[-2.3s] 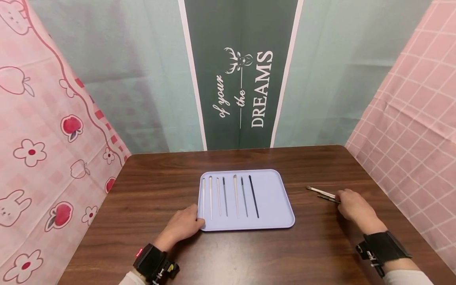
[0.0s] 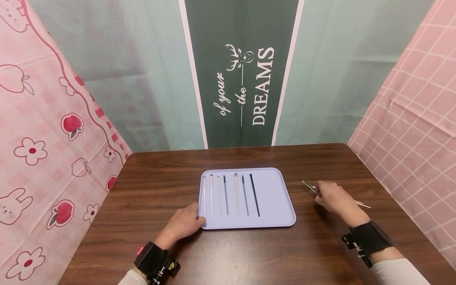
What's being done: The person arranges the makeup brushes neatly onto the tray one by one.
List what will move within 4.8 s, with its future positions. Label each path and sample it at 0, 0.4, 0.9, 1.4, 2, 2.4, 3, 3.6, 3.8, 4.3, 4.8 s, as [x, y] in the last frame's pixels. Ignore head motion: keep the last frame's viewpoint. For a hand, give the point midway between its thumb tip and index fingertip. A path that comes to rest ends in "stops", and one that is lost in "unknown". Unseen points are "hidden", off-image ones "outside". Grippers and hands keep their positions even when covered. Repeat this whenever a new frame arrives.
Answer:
dark green makeup brush: [316, 192] [302, 191] [290, 192] [281, 190] [274, 193] [268, 194] [264, 194] stops
right hand: [326, 198] [311, 195] [299, 194] [289, 192] [282, 192] [276, 192] [271, 193] [270, 193] [271, 194] [271, 194] [274, 191]

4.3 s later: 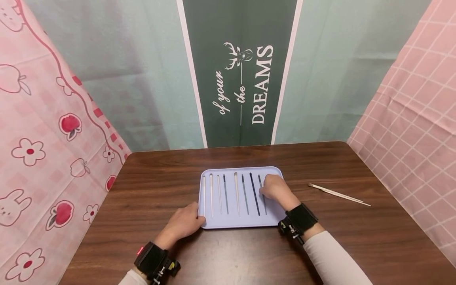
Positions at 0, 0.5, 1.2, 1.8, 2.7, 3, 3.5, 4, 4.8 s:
right hand: [271, 193] [274, 190] [296, 193] [320, 194] [343, 199] [347, 201] [351, 202] stops

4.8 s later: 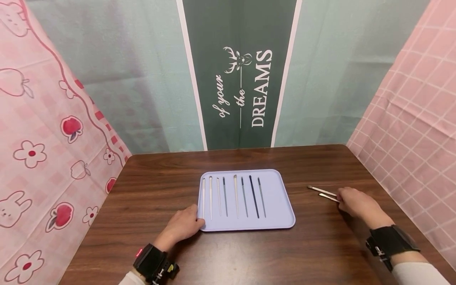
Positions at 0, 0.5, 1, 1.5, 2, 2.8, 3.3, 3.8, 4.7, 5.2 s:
slim white makeup brush: [338, 201] [332, 197] [326, 197] [313, 197] [303, 195] [287, 194] [279, 195] [274, 196] stops
right hand: [350, 205] [342, 203] [332, 200] [321, 199] [311, 196] [294, 194] [286, 195] [280, 195] stops

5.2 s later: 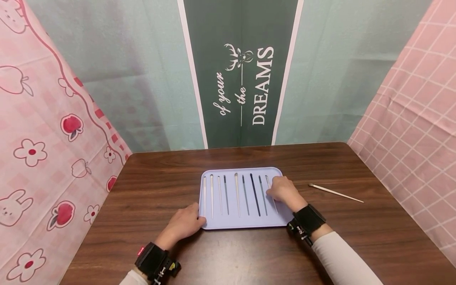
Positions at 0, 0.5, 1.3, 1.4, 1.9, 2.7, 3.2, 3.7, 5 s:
cream makeup brush with brown bristles: [336, 193] [336, 193] [336, 193] [336, 193] [336, 193] [336, 193] [339, 190] [338, 190] [321, 190]
right hand: [278, 194] [283, 191] [314, 193] [317, 193] [333, 194] [344, 195] [345, 196] [343, 196] [325, 195]

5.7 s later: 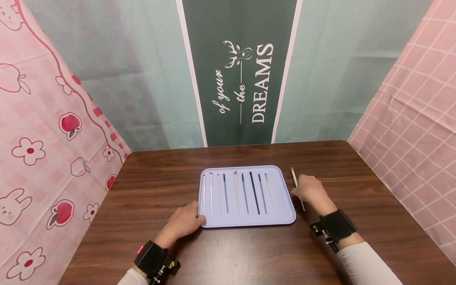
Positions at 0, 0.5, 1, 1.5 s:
cream makeup brush with brown bristles: [298, 189] [288, 190] [282, 190] [280, 191]
right hand: [305, 193] [295, 195] [289, 195] [289, 195]

